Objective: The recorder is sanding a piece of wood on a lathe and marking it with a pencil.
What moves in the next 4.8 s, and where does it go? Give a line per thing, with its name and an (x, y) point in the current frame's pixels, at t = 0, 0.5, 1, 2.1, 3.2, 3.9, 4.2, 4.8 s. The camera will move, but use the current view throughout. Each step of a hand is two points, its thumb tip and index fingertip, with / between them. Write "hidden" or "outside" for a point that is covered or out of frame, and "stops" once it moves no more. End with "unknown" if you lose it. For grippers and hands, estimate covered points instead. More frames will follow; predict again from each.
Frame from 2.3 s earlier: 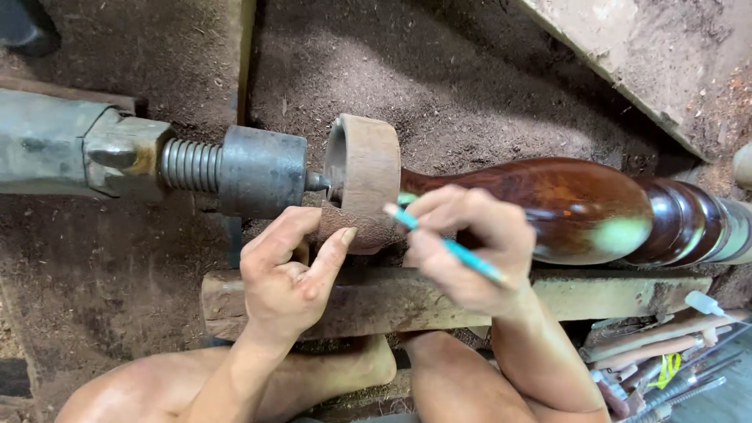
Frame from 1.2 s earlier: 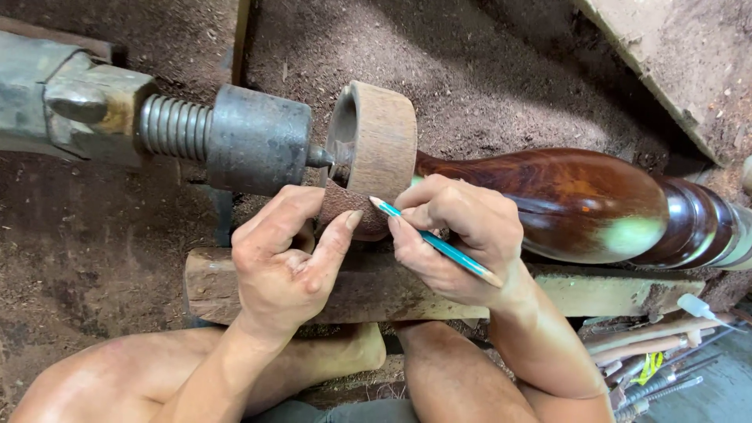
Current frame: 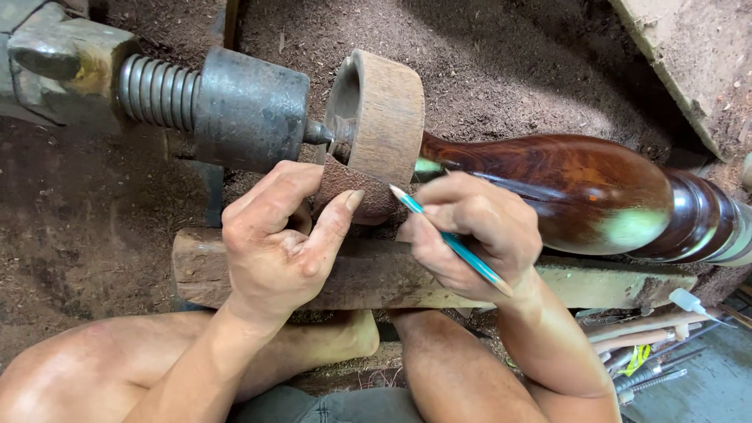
teal pencil: (452, 241) (439, 230) (538, 160) (396, 17) (548, 152) (508, 150) (507, 152) (504, 157)
reddish-brown sandpaper piece: (358, 192) (353, 191) (304, 152) (162, 193) (432, 139) (410, 143) (412, 144) (412, 151)
turned wooden vase with glossy body and unfinished rim: (570, 194) (570, 194) (570, 194) (584, 194) stops
left hand: (351, 193)/(330, 176) (349, 194)/(330, 179) (278, 163)/(270, 175) (128, 169)/(123, 166) (406, 146)/(392, 122) (372, 147)/(365, 130) (372, 149)/(367, 131) (376, 152)/(367, 136)
right hand: (411, 214)/(439, 219) (399, 201)/(426, 207) (498, 121)/(474, 92) (353, 32)/(344, 41) (449, 164)/(502, 139) (426, 159)/(472, 130) (426, 160)/(472, 131) (425, 166)/(469, 131)

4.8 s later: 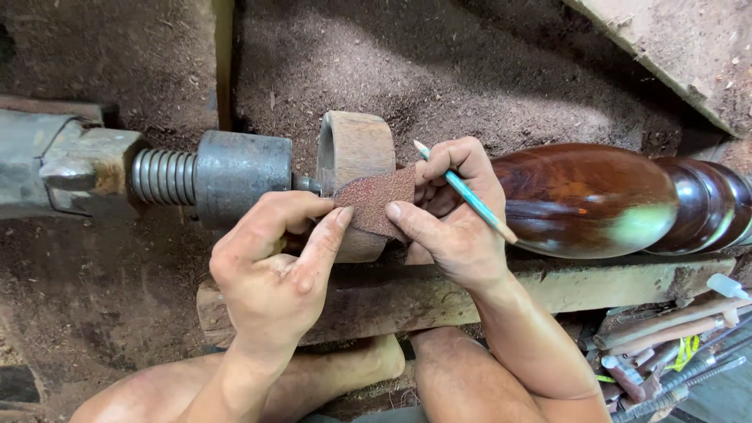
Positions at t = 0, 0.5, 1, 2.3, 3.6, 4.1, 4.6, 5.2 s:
teal pencil: (465, 193) (415, 148) (423, 197) (450, 238) (390, 227) (433, 213) (451, 211) (390, 309)
reddish-brown sandpaper piece: (376, 202) (378, 220) (369, 229) (362, 236) (337, 234) (361, 233) (368, 233) (374, 225)
turned wooden vase with glossy body and unfinished rim: (572, 200) (583, 214) (573, 213) (572, 199) stops
left hand: (341, 211)/(330, 200) (339, 223)/(334, 205) (335, 240)/(328, 223) (332, 247)/(298, 210) (338, 250)/(293, 215) (337, 248)/(292, 213) (334, 247)/(289, 210) (330, 222)/(325, 211)
right hand: (395, 210)/(429, 173) (363, 210)/(379, 129) (360, 240)/(385, 167) (395, 222)/(405, 218) (347, 225)/(363, 225) (373, 213)/(395, 223) (390, 214)/(406, 219) (362, 274)/(366, 276)

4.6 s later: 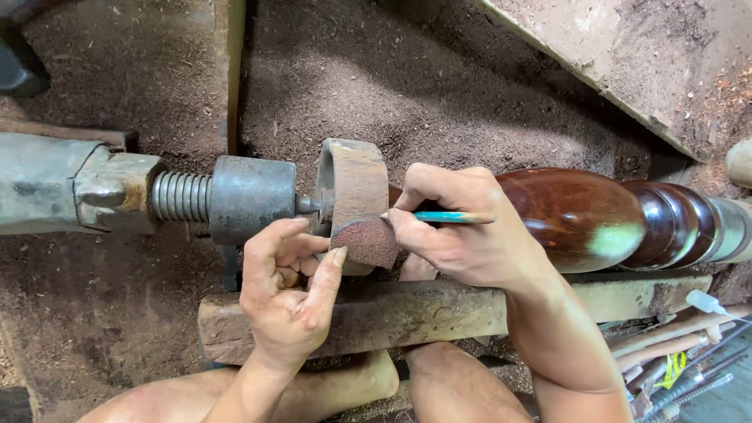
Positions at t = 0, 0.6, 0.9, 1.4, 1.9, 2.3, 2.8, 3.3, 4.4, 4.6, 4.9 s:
teal pencil: (438, 216) (387, 310) (376, 313) (369, 314) (366, 310) (368, 310) (524, 270) (439, 249) (467, 160) (456, 194) (458, 195)
reddish-brown sandpaper piece: (365, 241) (371, 233) (365, 234) (364, 234) (365, 233) (367, 233) (343, 236) (310, 246) (358, 220) stops
left hand: (335, 255)/(294, 220) (331, 230)/(327, 221) (327, 235)/(326, 231) (327, 234)/(326, 228) (329, 236)/(329, 228) (329, 236)/(330, 226) (295, 231)/(292, 221) (285, 270)/(265, 230) (350, 236)/(344, 229) (352, 224)/(344, 222) (351, 223)/(340, 228)
right hand: (385, 219)/(399, 224) (360, 279)/(365, 279) (353, 275)/(353, 276) (350, 274)/(347, 276) (346, 270)/(344, 274) (350, 271)/(349, 277) (389, 295)/(402, 254) (333, 271)/(333, 240) (407, 172)/(431, 147) (401, 220)/(442, 183) (400, 221)/(441, 186)

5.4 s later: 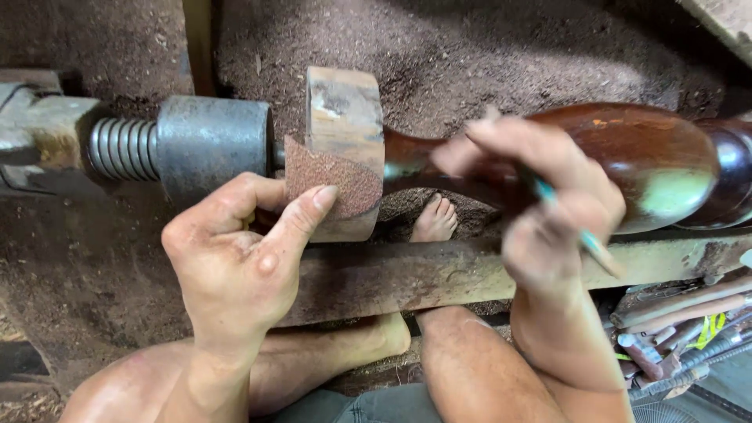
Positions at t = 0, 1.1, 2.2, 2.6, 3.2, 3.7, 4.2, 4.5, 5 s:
teal pencil: (558, 206) (401, 278) (468, 99) (316, 116) (432, 211) (394, 232) (448, 258) (419, 264) (349, 83)
reddish-brown sandpaper piece: (333, 181) (331, 185) (324, 194) (306, 207) (314, 213) (303, 221) (319, 217) (314, 214) (317, 223)
turned wooden vase with glossy body and unfinished rim: (611, 159) (611, 159) (611, 159) (587, 191) (575, 191) (575, 191) (575, 191) (575, 191) (589, 202)
left hand: (321, 191)/(312, 195) (321, 198)/(309, 203) (321, 204)/(275, 160) (311, 214)/(256, 164) (309, 225)/(292, 196) (307, 229)/(288, 205) (307, 224)/(282, 206) (308, 224)/(284, 205) (308, 231)/(286, 210)
right hand: (514, 207)/(477, 154) (365, 255)/(379, 251) (416, 76)/(411, 48) (270, 105)/(289, 96) (368, 208)/(371, 193) (339, 222)/(348, 207) (388, 236)/(393, 233) (375, 238)/(379, 230) (309, 87)/(297, 63)

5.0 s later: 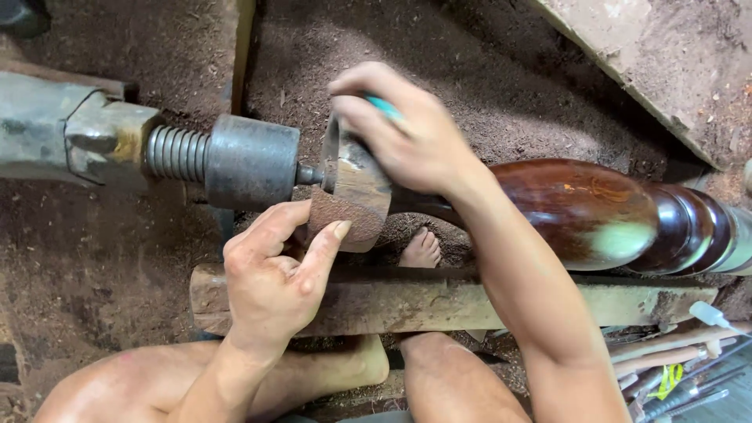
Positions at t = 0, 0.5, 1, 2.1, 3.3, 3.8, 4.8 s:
teal pencil: (382, 107) (360, 151) (508, 222) (452, 222) (451, 228) (493, 247) (368, 296)
reddish-brown sandpaper piece: (345, 216) (260, 210) (408, 193) (376, 198) (383, 201) (381, 204) (374, 201)
turned wooden vase with glossy body and unfinished rim: (560, 214) (548, 209) (549, 199) stops
left hand: (338, 222)/(321, 204) (244, 220)/(234, 208) (361, 178)/(360, 144) (336, 210)/(329, 199) (349, 201)/(341, 198) (350, 199)/(331, 202) (346, 196)/(326, 203)
right hand: (352, 107)/(344, 90) (330, 143)/(328, 128) (424, 223)/(473, 197) (388, 222)/(429, 198) (387, 228)/(428, 202) (439, 230)/(449, 222) (354, 265)/(345, 252)

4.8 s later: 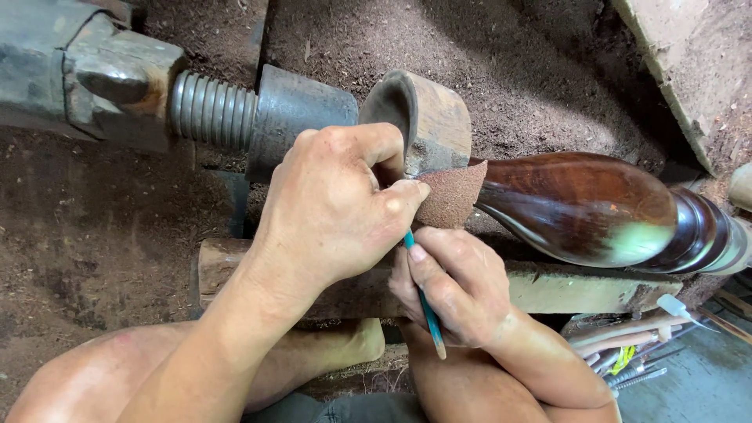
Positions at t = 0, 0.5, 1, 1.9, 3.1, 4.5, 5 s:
teal pencil: (425, 298) (425, 299) (650, 187) (536, 245) (510, 196) (517, 187) (501, 188)
reddish-brown sandpaper piece: (450, 194) (450, 196) (456, 188) (425, 219) (417, 217) (421, 214) (412, 221)
left hand: (417, 185)/(388, 189) (419, 186)/(392, 189) (425, 183)/(417, 166) (405, 218)/(401, 180) stops
right hand: (401, 260)/(410, 249) (405, 250)/(418, 250) (602, 135)/(578, 101) (465, 227)/(486, 216) (435, 209)/(461, 202) (444, 200)/(478, 196) (429, 200)/(457, 198)

